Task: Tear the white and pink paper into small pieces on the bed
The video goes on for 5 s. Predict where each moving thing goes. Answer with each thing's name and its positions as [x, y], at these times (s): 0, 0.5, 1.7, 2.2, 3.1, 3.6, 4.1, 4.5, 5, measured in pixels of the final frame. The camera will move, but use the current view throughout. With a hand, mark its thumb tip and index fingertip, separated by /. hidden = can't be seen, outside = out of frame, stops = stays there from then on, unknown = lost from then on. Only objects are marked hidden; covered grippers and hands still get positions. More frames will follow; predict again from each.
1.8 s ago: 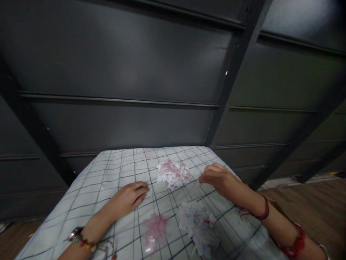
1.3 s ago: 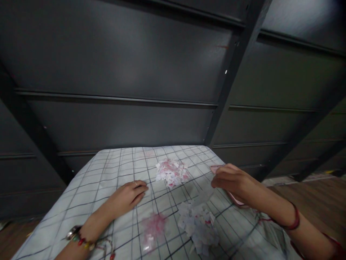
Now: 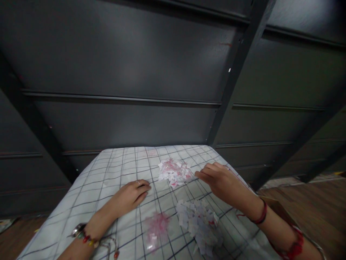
clear plastic set square ruler: [189, 179] [188, 183] [182, 189] [188, 185] [189, 183] [184, 187] [186, 182] [186, 182] [185, 186]
right hand: [209, 175]/[197, 180] [206, 181]/[197, 185] [199, 188]/[188, 190] [209, 183]/[198, 187] [212, 181]/[198, 184] [204, 185]/[192, 188] [208, 182]/[195, 183] [208, 183]/[195, 184] [206, 187]/[194, 189]

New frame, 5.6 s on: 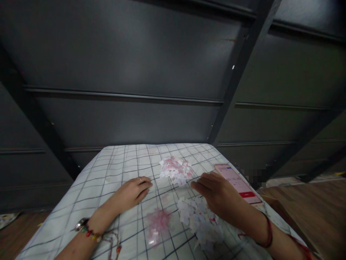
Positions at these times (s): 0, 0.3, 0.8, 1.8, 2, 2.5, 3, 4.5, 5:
clear plastic set square ruler: [185, 188] [184, 190] [185, 200] [200, 177] [205, 177] [195, 177] [207, 179] [203, 174] [206, 176]
left hand: [147, 190]/[153, 187] [147, 190]/[153, 188] [147, 190]/[153, 187] [146, 189]/[153, 187] [146, 189]/[154, 187] [147, 189]/[154, 187] [149, 188]/[155, 187] [152, 187]/[157, 185] [153, 186]/[158, 184]
right hand: [203, 187]/[192, 190] [203, 191]/[192, 192] [206, 198]/[193, 201] [222, 176]/[209, 178] [227, 179]/[212, 179] [216, 173]/[203, 176] [227, 180]/[215, 181] [222, 166]/[213, 172] [222, 168]/[212, 173]

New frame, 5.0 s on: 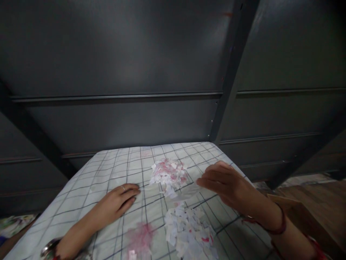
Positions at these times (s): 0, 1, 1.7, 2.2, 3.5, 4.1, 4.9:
clear plastic set square ruler: [188, 191] [186, 194] [181, 194] [172, 197] [189, 184] [191, 184] [191, 186]
right hand: [208, 181]/[197, 186] [203, 185]/[194, 191] [195, 191]/[189, 193] [184, 200]/[177, 200] [210, 180]/[197, 182] [212, 179]/[199, 181] [214, 182]/[199, 185]

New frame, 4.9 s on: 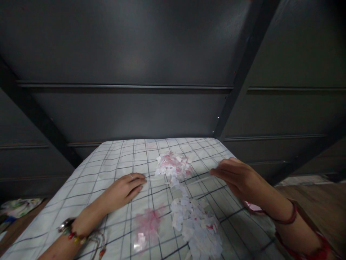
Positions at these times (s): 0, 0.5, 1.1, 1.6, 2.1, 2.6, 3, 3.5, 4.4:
clear plastic set square ruler: [201, 177] [201, 179] [195, 193] [195, 190] [196, 195] [195, 191] [195, 197] [191, 196] [195, 195]
right hand: [225, 174]/[209, 176] [224, 176]/[209, 178] [214, 183]/[202, 188] [216, 182]/[204, 187] [217, 185]/[206, 190] [216, 183]/[204, 188] [216, 189]/[204, 194] [212, 190]/[201, 196] [218, 188]/[206, 195]

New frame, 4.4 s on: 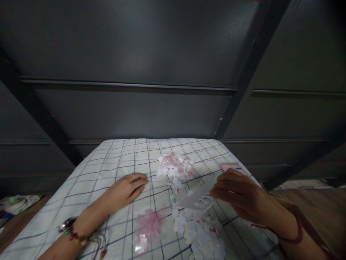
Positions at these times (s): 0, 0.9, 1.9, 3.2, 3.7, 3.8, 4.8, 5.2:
clear plastic set square ruler: [201, 197] [195, 201] [196, 204] [200, 190] [200, 192] [202, 191] [200, 179] [198, 179]
left hand: [143, 187]/[150, 185] [143, 187]/[150, 185] [160, 216]/[169, 215] [152, 190]/[156, 187] stops
right hand: [224, 191]/[212, 198] [222, 199]/[206, 202] [224, 201]/[210, 205] [223, 185]/[210, 188] [223, 184]/[211, 188] [225, 185]/[212, 188] [227, 181]/[210, 181] [226, 181]/[208, 180]

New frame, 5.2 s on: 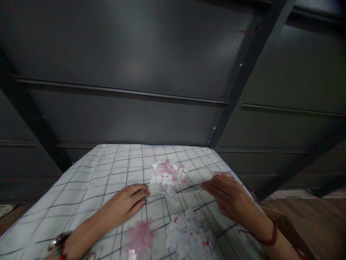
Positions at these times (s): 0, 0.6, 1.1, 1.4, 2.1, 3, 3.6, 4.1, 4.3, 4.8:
clear plastic set square ruler: [192, 188] [196, 190] [199, 189] [196, 190] [185, 205] [188, 205] [177, 214] [187, 199] [190, 195] [193, 200]
right hand: [218, 190]/[201, 189] [220, 192]/[204, 191] [225, 192]/[209, 191] [218, 193]/[205, 192] [210, 205]/[197, 205] [212, 204]/[199, 205] [199, 215]/[189, 213] [214, 196]/[198, 197] [217, 195]/[200, 195] [217, 198]/[204, 198]

